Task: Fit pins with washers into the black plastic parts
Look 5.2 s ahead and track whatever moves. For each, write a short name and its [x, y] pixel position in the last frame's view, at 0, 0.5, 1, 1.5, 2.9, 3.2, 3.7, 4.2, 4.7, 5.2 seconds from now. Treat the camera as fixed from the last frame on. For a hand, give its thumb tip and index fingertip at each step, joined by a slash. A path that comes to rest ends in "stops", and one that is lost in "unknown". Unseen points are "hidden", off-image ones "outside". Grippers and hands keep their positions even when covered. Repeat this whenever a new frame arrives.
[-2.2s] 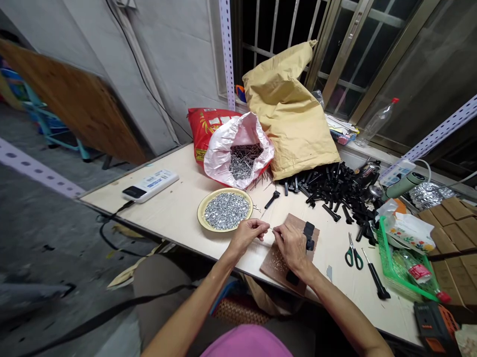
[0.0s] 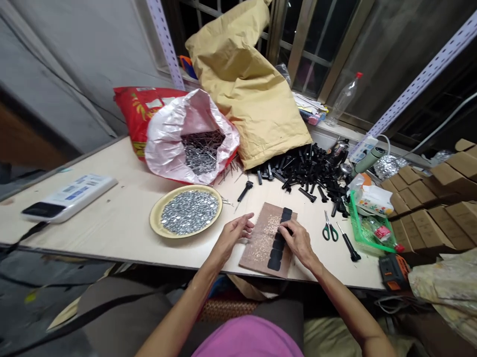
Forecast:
black plastic part with pin: [288, 232] [309, 225] [308, 228] [309, 224] [292, 331] hidden hidden hidden hidden hidden
black plastic part with pin: [244, 191] [244, 191] [244, 191] [244, 191] [244, 191] [244, 191] [246, 186] [253, 193] [238, 207] [232, 213]
left hand: [250, 215]/[255, 217] [269, 238]/[272, 230] [264, 237]/[269, 228] [264, 237]/[268, 228] [262, 236]/[267, 226] [263, 235]/[268, 225] [230, 220]/[238, 210] [200, 210]/[206, 215] [201, 200]/[200, 204] [201, 203]/[201, 201]
right hand: [281, 226]/[278, 228] [297, 216]/[297, 219] [296, 221]/[296, 226] [295, 222]/[294, 229] [276, 291]/[276, 307] [270, 290]/[262, 307] [250, 200]/[239, 201] [243, 191]/[238, 193] [227, 204]/[216, 202] [220, 210]/[206, 205]

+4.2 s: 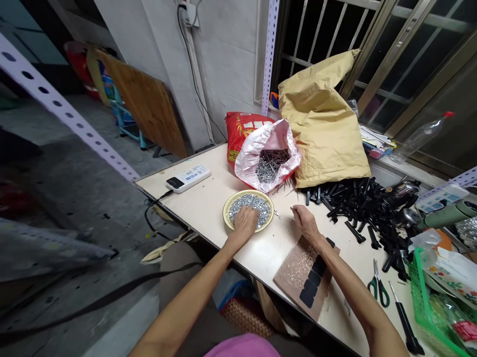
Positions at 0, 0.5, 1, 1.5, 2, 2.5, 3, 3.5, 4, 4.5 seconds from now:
black plastic part with pin: [299, 215] [287, 226] [281, 230] [290, 238] [297, 243] [301, 245] [298, 249] [292, 245] stops
left hand: [253, 216]/[256, 222] [259, 209]/[257, 213] [264, 214]/[262, 211] [271, 217]/[267, 216] [275, 224]/[272, 222] [277, 229]/[273, 229] [278, 233]/[273, 233] [278, 231]/[273, 236] [282, 231]/[272, 240] [283, 233]/[276, 241]
right hand: [293, 211]/[287, 211] [280, 221]/[272, 216] [273, 224]/[264, 216] [277, 228]/[270, 220] [279, 229]/[278, 231] [281, 232]/[280, 237] [280, 238]/[279, 238] [281, 237]/[277, 241] [285, 239]/[282, 241] [285, 239]/[282, 240]

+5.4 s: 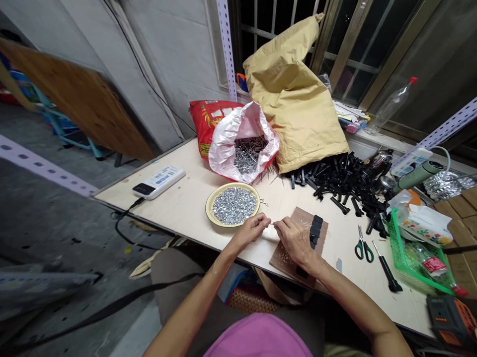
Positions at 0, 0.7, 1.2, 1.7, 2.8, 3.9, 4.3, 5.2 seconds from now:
black plastic part with pin: [295, 233] [292, 234] [290, 231] [292, 231] [302, 238] [310, 243] [313, 241] [310, 245]
left hand: [272, 219]/[263, 228] [277, 220]/[268, 229] [277, 216]/[268, 227] [275, 215]/[274, 228] [289, 222]/[287, 227] [285, 220]/[281, 230] [286, 223]/[279, 233] [289, 223]/[280, 234]
right hand: [275, 225]/[273, 228] [278, 228]/[275, 229] [276, 226]/[275, 230] [282, 226]/[279, 230] [291, 230]/[288, 232] [292, 230]/[289, 231] [294, 230]/[292, 234] [292, 232]/[291, 238]

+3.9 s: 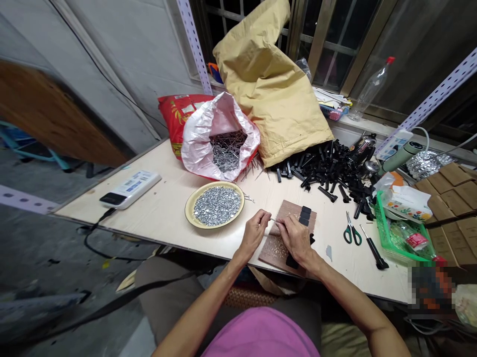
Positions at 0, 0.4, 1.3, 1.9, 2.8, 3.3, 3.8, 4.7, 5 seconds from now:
black plastic part with pin: [297, 233] [300, 232] [298, 236] [298, 234] [330, 229] [329, 234] [324, 258] [312, 289] [300, 324]
left hand: [270, 214]/[267, 224] [271, 216]/[265, 227] [274, 216]/[266, 229] [274, 214]/[270, 229] [285, 236]/[289, 224] [284, 237]/[287, 224] stops
right hand: [278, 222]/[276, 224] [279, 222]/[279, 227] [279, 225]/[279, 231] [282, 225]/[281, 231] [313, 219]/[313, 222] [308, 233]/[306, 238] [304, 244]/[306, 248] [295, 285]/[296, 292] [294, 290]/[287, 296]

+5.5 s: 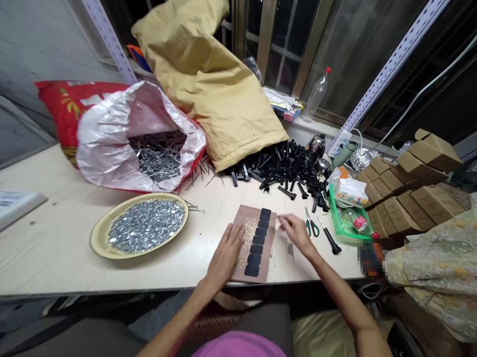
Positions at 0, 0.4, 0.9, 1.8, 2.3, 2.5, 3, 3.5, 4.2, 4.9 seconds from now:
bunch of black plastic parts: hidden hidden [242, 198] [243, 200] [242, 199] [242, 200] [236, 192] [189, 204] [84, 242] [159, 233]
left hand: [238, 243]/[246, 229] [256, 221]/[265, 205] [253, 195]/[253, 197] [249, 192]/[249, 192] [255, 194]/[251, 196] [254, 193]/[252, 195] [245, 188]/[249, 189] [211, 207]/[214, 205] [116, 240]/[125, 222] [173, 238]/[165, 220]
right hand: [278, 220]/[273, 221] [272, 209]/[270, 207] [276, 178]/[273, 180] [255, 194]/[254, 195] [275, 182]/[272, 182] [260, 176]/[260, 176] [253, 190]/[251, 188] [213, 231]/[193, 220] [204, 203]/[200, 207] [203, 195]/[199, 197]

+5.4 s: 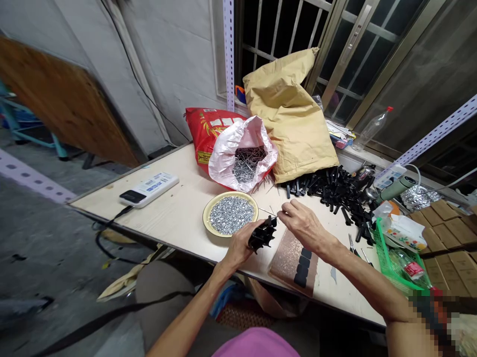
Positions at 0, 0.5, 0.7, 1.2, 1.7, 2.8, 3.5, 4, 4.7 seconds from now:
bunch of black plastic parts: [262, 234] [258, 232] [256, 232] [250, 222] [259, 224] [271, 231] [266, 230] [260, 232] [256, 222]
thin metal pin: hidden hidden [268, 207] [280, 213] [273, 219] hidden hidden hidden hidden
right hand: [283, 215]/[280, 225] [277, 202]/[279, 207] [275, 210]/[273, 213] [285, 205]/[282, 196] [279, 218]/[274, 220] [279, 208]/[284, 187] [276, 213]/[270, 212] [274, 191]/[269, 191] [270, 212]/[269, 214]

